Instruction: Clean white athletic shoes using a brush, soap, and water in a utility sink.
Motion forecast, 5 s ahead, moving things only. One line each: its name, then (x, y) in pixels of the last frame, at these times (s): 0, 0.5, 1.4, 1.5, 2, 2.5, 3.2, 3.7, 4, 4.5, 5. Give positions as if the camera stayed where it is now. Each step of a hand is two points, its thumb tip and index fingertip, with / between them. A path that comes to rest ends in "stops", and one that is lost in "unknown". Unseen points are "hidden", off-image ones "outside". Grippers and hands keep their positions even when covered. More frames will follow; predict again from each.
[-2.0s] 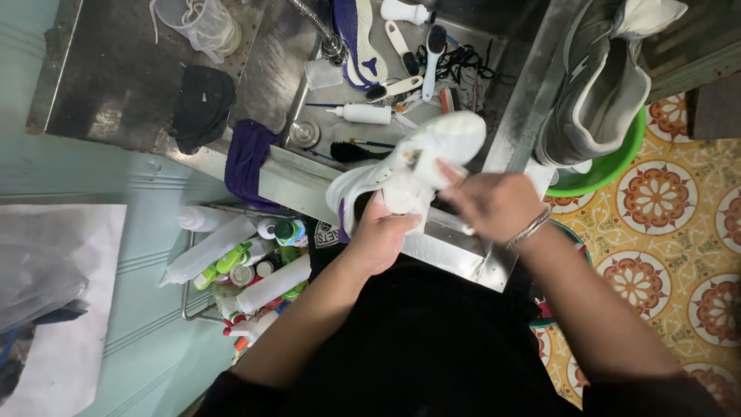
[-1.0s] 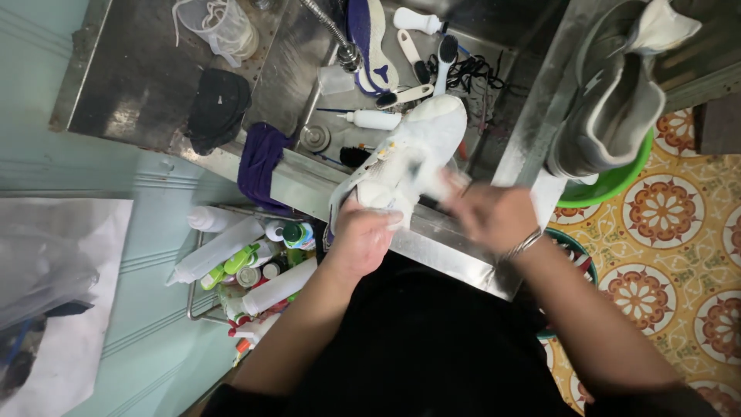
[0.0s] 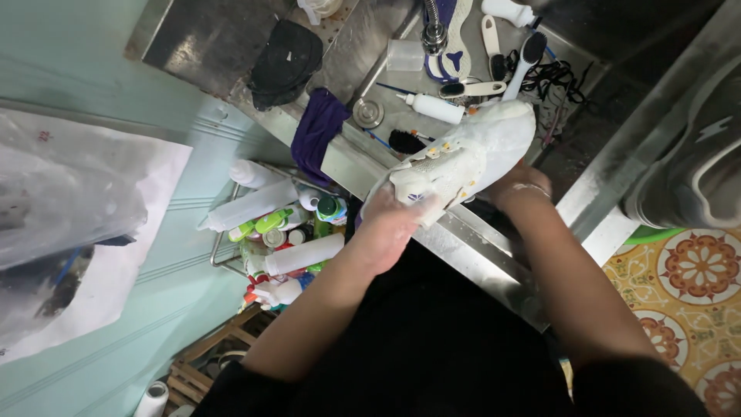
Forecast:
white athletic shoe with purple heel: (454, 164) (474, 212) (484, 212) (492, 211) (480, 205) (512, 214) (500, 218) (477, 190) (488, 188) (492, 205) (496, 196)
white scrub brush: (551, 190) (568, 186) (495, 192) (520, 174) (504, 192) (585, 192) (577, 170) (549, 206) (527, 209) (540, 214) (531, 222)
left hand: (430, 201)/(435, 167) (461, 200)/(463, 177) (471, 203)/(488, 182) (469, 202)/(489, 177) (465, 212)/(481, 197) (503, 213)/(495, 198) (505, 201)/(520, 209) (484, 204)/(488, 195) (498, 207)/(505, 190) (496, 228)/(507, 202) (500, 231)/(512, 205)
right hand: (490, 178)/(495, 159) (563, 218)/(588, 173) (510, 217)/(513, 188) (514, 210)/(516, 183) (509, 221)/(514, 189) (575, 221)/(586, 200) (577, 197)/(595, 168) (552, 235)/(568, 197) (529, 243)/(533, 208) (547, 246)/(547, 211) (541, 248)/(541, 214)

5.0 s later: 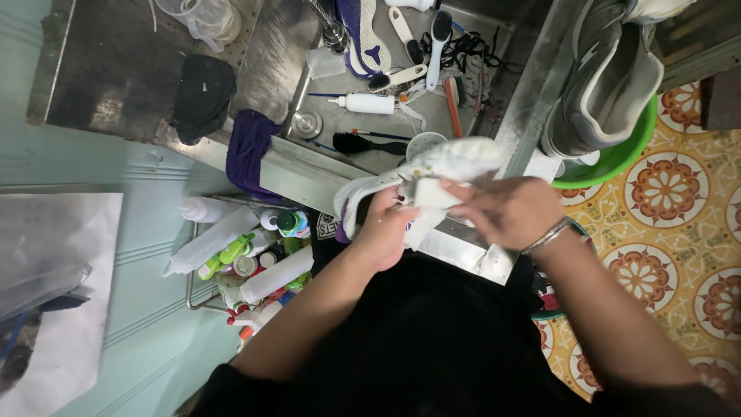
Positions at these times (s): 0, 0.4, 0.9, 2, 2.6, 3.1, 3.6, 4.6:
white scrub brush: (438, 193) (433, 196) (449, 187) (463, 186) (465, 182) (427, 208) (493, 163) (450, 191)
left hand: (422, 209)/(429, 182) (418, 210)/(424, 175) (429, 208)/(431, 178) (431, 214)/(433, 184) (419, 210)/(422, 176) (413, 213)/(420, 178) (393, 218)/(400, 185) (379, 176)/(411, 170)
right hand: (453, 215)/(444, 184) (456, 216)/(447, 188) (463, 211)/(459, 189) (478, 213)/(469, 191) (475, 210)/(469, 186) (457, 223)/(458, 209) (504, 189)/(507, 168) (462, 220)/(452, 189)

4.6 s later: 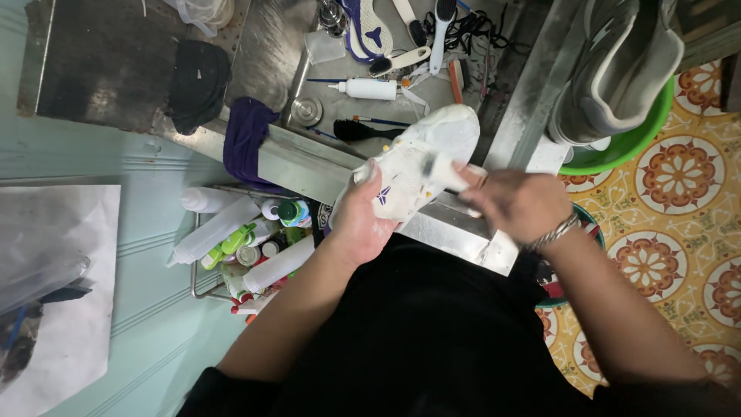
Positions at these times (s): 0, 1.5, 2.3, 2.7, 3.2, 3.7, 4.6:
white athletic shoe with purple heel: (411, 166) (412, 168) (411, 165) (408, 162) (402, 159) (399, 151) (393, 135)
white scrub brush: (448, 175) (475, 125) (458, 152) (470, 142) (455, 157) (408, 191) (395, 179)
left hand: (374, 161)/(407, 154) (373, 162)/(412, 151) (389, 179)/(406, 155) (409, 191)/(415, 157) (368, 172)/(396, 154) (321, 142)/(390, 138) (325, 101)/(386, 99)
right hand: (460, 204)/(450, 173) (471, 158)/(473, 130) (471, 175)/(470, 161) (465, 181)/(468, 172) (460, 188)/(459, 154) (436, 201)/(427, 176) (419, 198)/(408, 171)

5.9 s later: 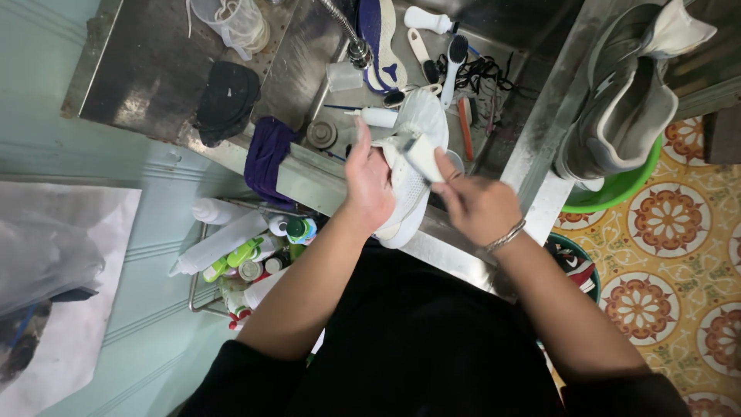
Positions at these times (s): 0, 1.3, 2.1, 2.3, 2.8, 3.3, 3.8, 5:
white athletic shoe with purple heel: (408, 168) (409, 175) (400, 166) (400, 164) (395, 165) (386, 168) (387, 161) (396, 163)
white scrub brush: (425, 160) (434, 179) (434, 201) (412, 220) (430, 205) (437, 197) (419, 215) (455, 185)
left hand: (356, 121)/(411, 120) (397, 224)/(403, 169) (415, 233)/(406, 196) (408, 233)/(405, 196) (419, 232)/(415, 196) (424, 229)/(414, 201) (415, 222)/(408, 191) (421, 194)/(407, 163)
right hand: (431, 200)/(428, 176) (445, 209)/(444, 183) (445, 230)/(440, 198) (438, 240)/(429, 215) (450, 231)/(444, 212) (444, 229)/(439, 199) (437, 239)/(436, 206) (465, 216)/(466, 185)

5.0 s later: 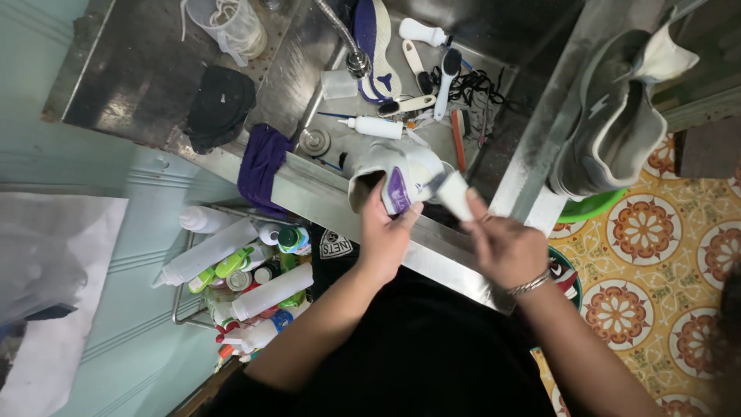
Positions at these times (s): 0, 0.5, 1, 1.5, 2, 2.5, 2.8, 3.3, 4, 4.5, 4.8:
white athletic shoe with purple heel: (396, 171) (385, 153) (420, 124) (435, 98) (437, 96) (431, 101) (418, 110) (421, 100) (420, 99) (425, 107) (425, 112)
white scrub brush: (454, 195) (440, 154) hidden hidden hidden hidden hidden hidden hidden hidden hidden
flexible metal faucet with spray head: (342, 30) (342, 30) (342, 30) (342, 30) (342, 30) (342, 30) outside (364, 5) (379, 12) outside outside
left hand: (420, 204)/(407, 172) (404, 209)/(390, 185) (373, 122)/(379, 128) outside outside (347, 34)/(377, 31) (390, 35)/(392, 13) (400, 37)/(398, 12) stops
right hand: (464, 226)/(465, 195) (438, 162)/(451, 163) (414, 130)/(415, 116) (428, 105)/(437, 91) (436, 90)/(441, 89) (447, 78)/(437, 91) (429, 88)/(431, 93) (431, 82)/(430, 94) (431, 65)/(423, 88) (440, 78)/(434, 100) (442, 88)/(434, 98)

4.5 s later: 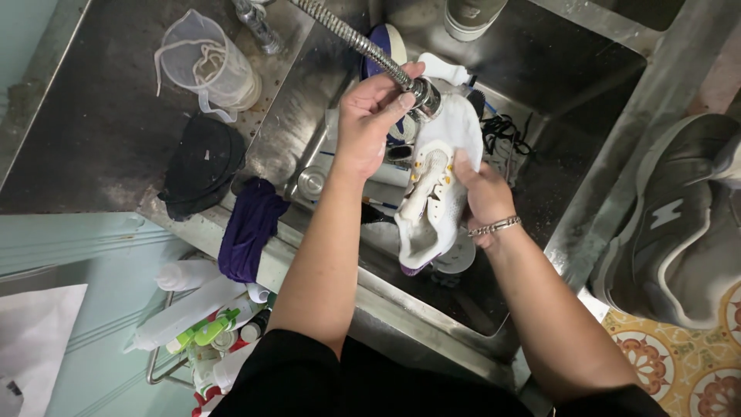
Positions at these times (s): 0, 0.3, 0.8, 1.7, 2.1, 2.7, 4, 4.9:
white athletic shoe with purple heel: (438, 180) (437, 179) (439, 178) (430, 183) (436, 178) (454, 157) (463, 127) (468, 126)
flexible metal faucet with spray head: (365, 46) (358, 42) (353, 40) (356, 46) (356, 51) (348, 54) (328, 56) (328, 56)
left hand: (411, 99)/(412, 70) (412, 98)/(413, 70) (412, 100)/(414, 81) (412, 96)/(413, 77) (409, 99)/(409, 80) (404, 104)/(403, 94) (438, 129)/(437, 118) (461, 138)/(452, 115)
right hand: (460, 151)/(449, 169) (461, 156)/(448, 162) (466, 148)/(450, 153) (453, 159)/(441, 171) (461, 154)/(448, 165) (484, 136)/(467, 141) (491, 135)/(502, 118) (489, 130)/(501, 115)

